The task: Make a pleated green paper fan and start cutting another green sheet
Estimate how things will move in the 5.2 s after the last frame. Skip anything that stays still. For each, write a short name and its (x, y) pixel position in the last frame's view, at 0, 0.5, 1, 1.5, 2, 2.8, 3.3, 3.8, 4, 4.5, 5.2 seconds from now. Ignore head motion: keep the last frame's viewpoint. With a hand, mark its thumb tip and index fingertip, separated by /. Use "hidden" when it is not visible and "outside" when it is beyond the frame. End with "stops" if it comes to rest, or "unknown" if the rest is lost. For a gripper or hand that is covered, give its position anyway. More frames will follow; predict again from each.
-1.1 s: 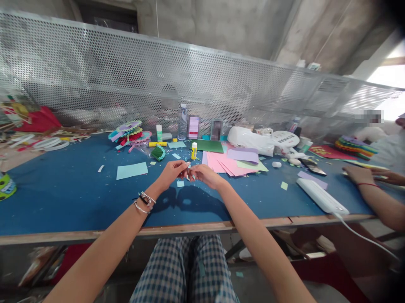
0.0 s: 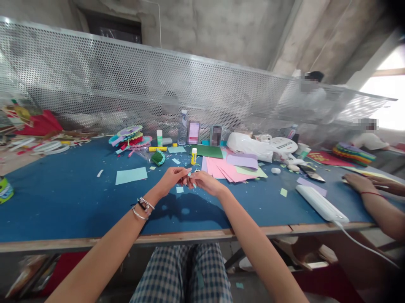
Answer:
small light blue paper piece: (190, 173) (188, 173) (189, 172) (188, 171) (187, 171) (186, 170) (187, 170) (188, 170) (188, 170) (187, 169) (182, 169)
left hand: (191, 169)/(185, 183) (191, 169)/(187, 181) (191, 170)/(190, 178) (192, 169)/(189, 178) (189, 167)/(186, 175) (185, 169)/(185, 170) (188, 170)/(189, 173) (188, 172)/(189, 171) (187, 172)/(189, 170) (188, 169)/(189, 170) (183, 167)/(179, 176)
right hand: (190, 177)/(195, 187) (190, 176)/(193, 185) (192, 174)/(194, 183) (190, 175)/(193, 184) (189, 172)/(190, 181) (188, 171)/(187, 178) (190, 170)/(188, 176) (190, 170)/(189, 176) (190, 170)/(188, 177) (190, 171)/(188, 177) (192, 175)/(191, 180)

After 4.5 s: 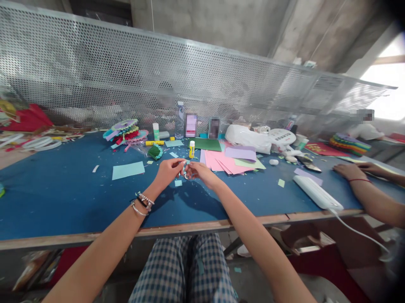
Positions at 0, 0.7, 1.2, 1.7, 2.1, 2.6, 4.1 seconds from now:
left hand: (186, 163)/(187, 163) (181, 160)/(177, 170) (183, 160)/(177, 175) (188, 164)/(187, 179) (188, 163)/(187, 177) stops
right hand: (189, 164)/(186, 170) (190, 168)/(189, 173) (188, 171)/(187, 179) (187, 167)/(188, 179) stops

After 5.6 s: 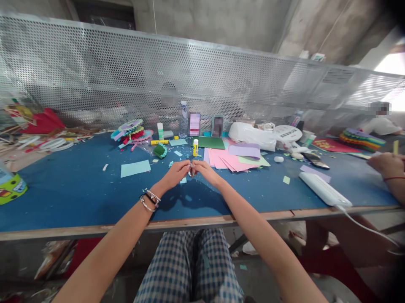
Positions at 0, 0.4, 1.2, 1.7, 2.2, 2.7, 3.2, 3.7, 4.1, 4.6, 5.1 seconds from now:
left hand: (190, 167)/(189, 174) (190, 165)/(187, 172) (190, 160)/(187, 169) (189, 160)/(189, 171) (190, 161)/(193, 165) (194, 163)/(196, 165) (190, 158)/(193, 160) (188, 156)/(190, 159) (188, 158)/(190, 159) (189, 160)/(191, 161) (190, 161)/(192, 163)
right hand: (192, 165)/(195, 173) (194, 165)/(195, 172) (197, 165)/(195, 162) (195, 164)/(192, 162) (194, 163)/(193, 161) (195, 161)/(195, 159) (196, 157)/(195, 159) (195, 160)/(191, 156) (195, 161)/(192, 157) stops

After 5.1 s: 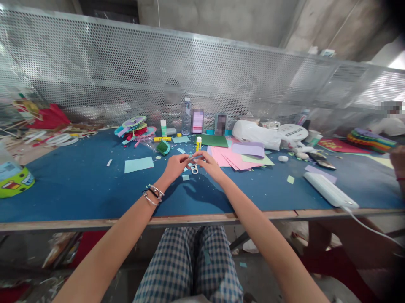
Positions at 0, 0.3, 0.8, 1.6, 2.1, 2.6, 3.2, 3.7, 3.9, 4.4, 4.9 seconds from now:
right hand: (196, 160)/(194, 157) (195, 161)/(193, 158) (197, 161)/(194, 158) (199, 159)/(196, 156) (198, 160)/(196, 157) (198, 161)/(195, 158) (198, 157)/(201, 161) stops

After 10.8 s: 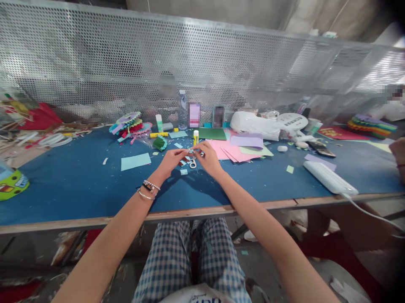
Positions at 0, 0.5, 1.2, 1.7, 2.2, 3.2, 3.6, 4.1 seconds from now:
left hand: (190, 151)/(192, 152) (189, 150)/(192, 153) (190, 151)/(192, 152) (190, 151)/(192, 152) (189, 153)/(192, 153) (190, 157)/(192, 154) (192, 159)/(192, 153) (191, 155)/(191, 149)

